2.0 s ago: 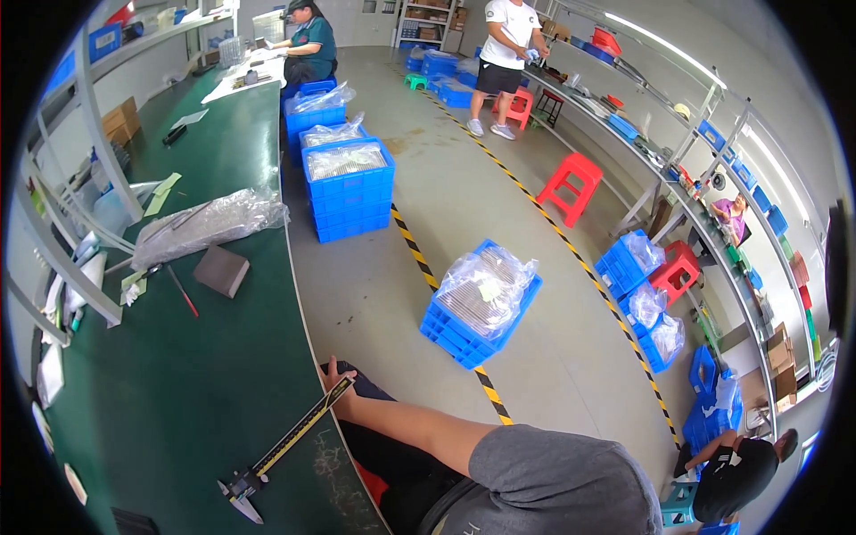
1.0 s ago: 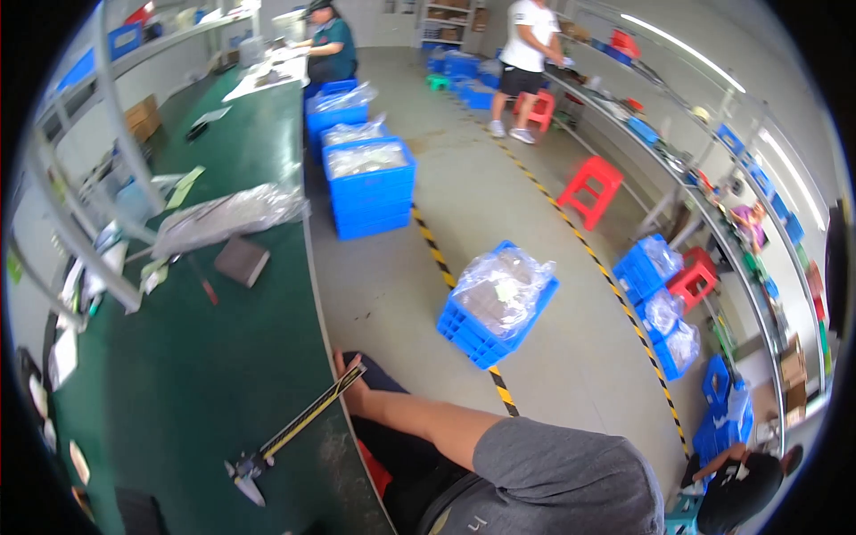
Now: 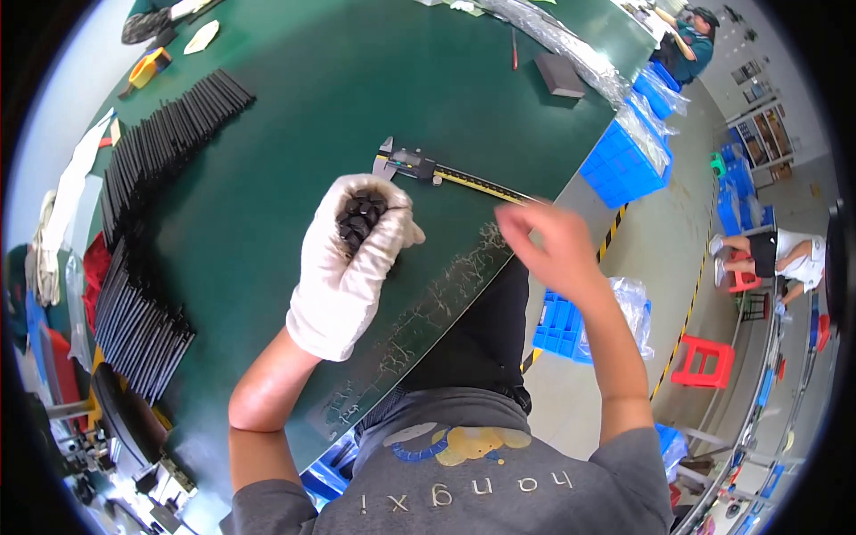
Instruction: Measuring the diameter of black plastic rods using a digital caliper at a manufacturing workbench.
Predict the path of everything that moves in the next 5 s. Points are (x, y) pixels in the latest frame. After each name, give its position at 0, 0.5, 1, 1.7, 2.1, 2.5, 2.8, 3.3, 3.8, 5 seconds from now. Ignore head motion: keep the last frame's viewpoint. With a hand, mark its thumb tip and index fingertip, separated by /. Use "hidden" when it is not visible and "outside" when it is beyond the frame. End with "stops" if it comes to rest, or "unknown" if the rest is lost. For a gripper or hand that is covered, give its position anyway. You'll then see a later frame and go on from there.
digital caliper: (416, 166) (422, 178) (459, 150) (521, 151) (544, 179) (549, 168) (509, 172) stops
bundle of black plastic rods: (360, 221) (366, 241) (382, 237) (379, 246) (383, 261) (379, 264) (385, 273) (386, 275) (384, 276) (400, 283)
left hand: (405, 216)/(402, 205) (399, 238)/(398, 226) (414, 236)/(414, 222) (416, 241)/(418, 220) (414, 250)/(428, 228) (425, 251)/(429, 225) (432, 256)/(431, 230) (435, 257)/(427, 234) (433, 261)/(432, 234) (440, 260)/(454, 238)
right hand: (502, 241)/(502, 231) (461, 194)/(462, 184) (493, 170)/(499, 153) (526, 198)/(563, 176) (552, 220)/(589, 192) (557, 221)/(588, 190) (536, 230)/(555, 193) (528, 230)/(557, 207) (525, 230)/(555, 200) (538, 228)/(559, 194)

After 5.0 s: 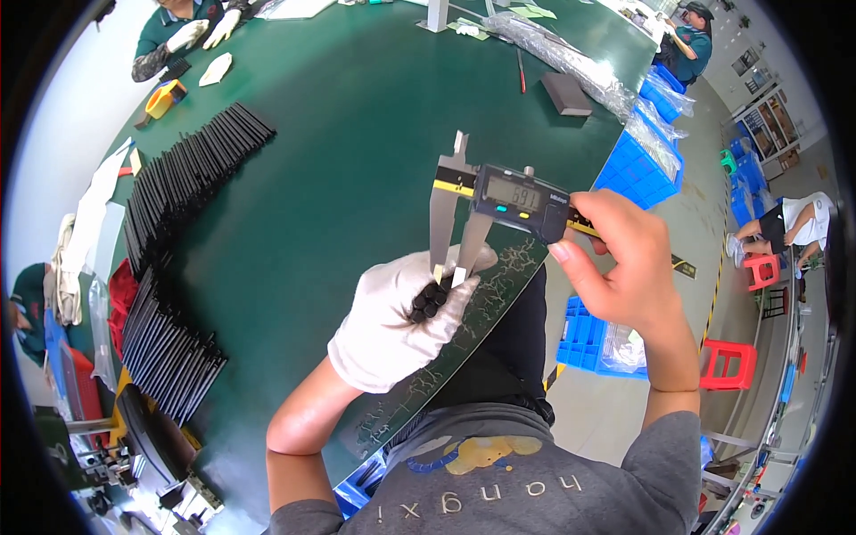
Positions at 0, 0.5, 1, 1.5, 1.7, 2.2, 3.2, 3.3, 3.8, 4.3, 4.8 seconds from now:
digital caliper: (523, 202) (521, 207) (505, 210) (521, 210) (520, 214) (524, 214) (502, 208) (507, 206) (529, 216) (511, 221) (495, 223)
bundle of black plastic rods: (428, 301) (433, 304) (424, 302) (422, 295) (425, 296) (428, 301) (435, 303) (437, 302) (427, 292) (418, 282) (404, 288)
left hand: (465, 278)/(477, 257) (469, 299)/(486, 274) (463, 303)/(477, 280) (469, 283)/(476, 257) (471, 282)/(479, 257) (472, 285)/(479, 265) (474, 295)/(478, 274) (474, 294)/(483, 273) (461, 275)/(464, 268) (445, 271)/(446, 249) (445, 261)/(435, 250)
right hand: (555, 244)/(573, 210) (549, 243)/(569, 208) (538, 246)/(567, 216) (544, 255)/(566, 222) (542, 260)/(569, 229) (544, 258)/(567, 222) (531, 248)/(562, 220) (535, 247)/(561, 212) (547, 265)/(568, 234) (524, 275)/(556, 247) (518, 278)/(553, 253)

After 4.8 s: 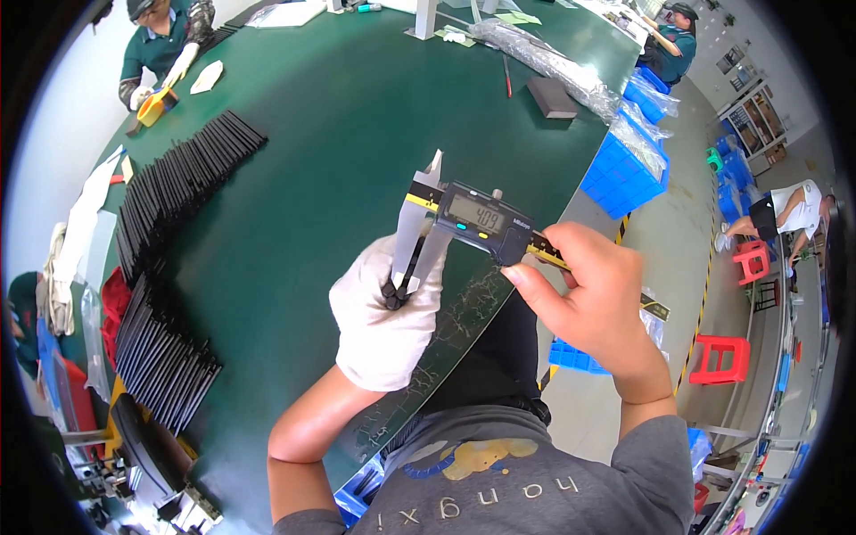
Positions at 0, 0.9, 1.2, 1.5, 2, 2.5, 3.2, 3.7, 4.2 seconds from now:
digital caliper: (486, 221) (499, 215) (497, 207) (493, 207) (505, 208) (495, 212) (506, 208) (492, 214) (494, 219)
bundle of black plastic rods: (397, 288) (413, 280) (413, 277) (409, 276) (411, 274) (406, 280) (414, 276) (408, 282) (415, 279)
left hand: (437, 260)/(428, 249) (441, 251)/(425, 225) (436, 239)/(420, 223) (433, 248)/(416, 223) (429, 262)/(418, 212) (432, 249)/(415, 218) (437, 244)/(417, 219) (436, 242)/(418, 222) (438, 242)/(424, 225)
right hand: (510, 274)/(543, 249) (525, 271)/(563, 242) (523, 262)/(566, 244) (517, 258)/(566, 247) (532, 258)/(559, 235) (522, 264)/(566, 250) (532, 259)/(561, 239) (520, 264)/(565, 250) (523, 266)/(554, 245)

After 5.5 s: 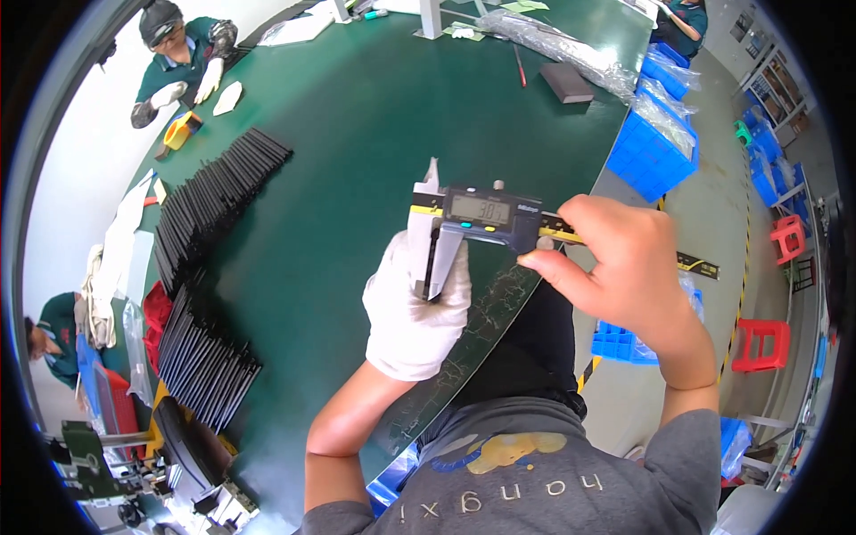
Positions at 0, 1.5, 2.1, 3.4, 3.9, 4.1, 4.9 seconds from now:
digital caliper: (492, 215) (412, 229) (560, 170) (590, 189) (577, 193) stops
bundle of black plastic rods: (425, 281) hidden (480, 270) (483, 277) (482, 285) stops
left hand: (452, 247)/(439, 229) (436, 311)/(442, 301) (498, 251)/(501, 228) (515, 260)/(514, 229) (509, 264)/(510, 241) stops
right hand: (527, 261)/(570, 231) (448, 268)/(460, 254) (579, 220)/(592, 188) (602, 236)/(619, 202) (591, 238)/(613, 210) (591, 239)/(615, 213) (593, 233)/(610, 202)

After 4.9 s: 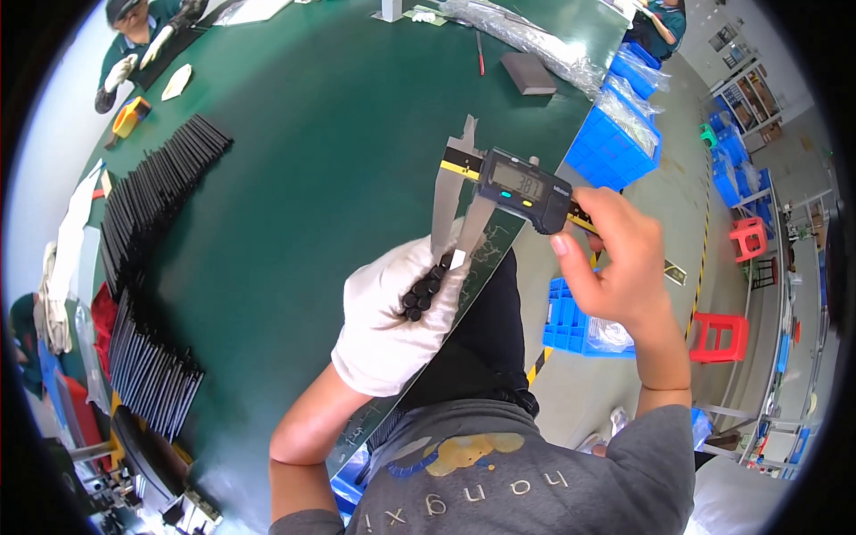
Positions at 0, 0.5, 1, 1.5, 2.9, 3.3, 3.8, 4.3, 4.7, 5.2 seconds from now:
digital caliper: (527, 189) (518, 193) (525, 192) (514, 196) (524, 188) (515, 184) (505, 184) (500, 196) (491, 172) (475, 179)
bundle of black plastic rods: (423, 293) (421, 300) (416, 288) (414, 287) (430, 283) (438, 290) (439, 284) (433, 295) (437, 296) (440, 305)
left hand: (454, 266)/(458, 240) (457, 279)/(471, 256) (446, 269)/(456, 236) (447, 261)/(442, 230) (467, 271)/(472, 250) (472, 322)/(494, 301) (466, 324)/(491, 298) (467, 333)/(494, 310) (459, 341)/(487, 322) (461, 356)/(488, 336)
right hand: (547, 237)/(569, 204) (543, 237)/(578, 208) (550, 241)/(567, 203) (535, 249)/(565, 218) (544, 242)/(568, 207) (538, 232)/(559, 193) (530, 230)/(557, 203) (530, 238)/(558, 209) (523, 213)/(534, 172) (506, 213)/(525, 169)

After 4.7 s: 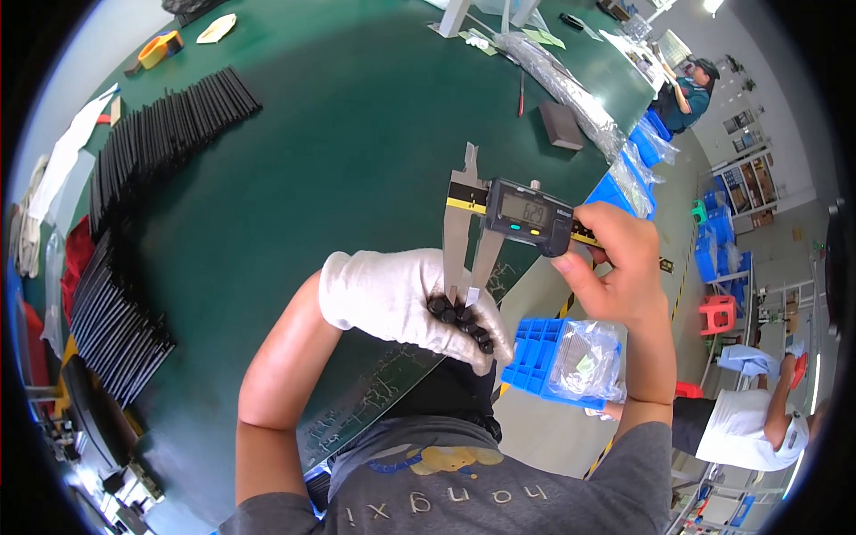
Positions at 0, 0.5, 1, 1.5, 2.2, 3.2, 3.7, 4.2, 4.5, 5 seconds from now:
digital caliper: (531, 215) (513, 217) (510, 223) (527, 235) (547, 225) (534, 254) (567, 183) (540, 211) (546, 245) (532, 255)
bundle of black plastic rods: (459, 320) (460, 329) (458, 333) (468, 342) (473, 320) (452, 302) (412, 212) (431, 258) (446, 284) (434, 286)
left hand: (473, 366)/(501, 352) (474, 380)/(500, 365) (472, 381)/(495, 368) (473, 381)/(497, 366) (493, 360)/(507, 349) (496, 282)/(498, 261) (439, 220)/(436, 218) (454, 264)/(446, 250) (473, 287)/(460, 260) (475, 291)/(456, 255)
right hand: (551, 259)/(569, 225) (534, 255)/(560, 220) (536, 263)/(559, 227) (543, 273)/(573, 238) (559, 275)/(582, 244) (549, 305)/(585, 288) (567, 221)/(564, 218) (551, 261)/(570, 231) (556, 292)/(577, 260) (545, 301)/(573, 281)

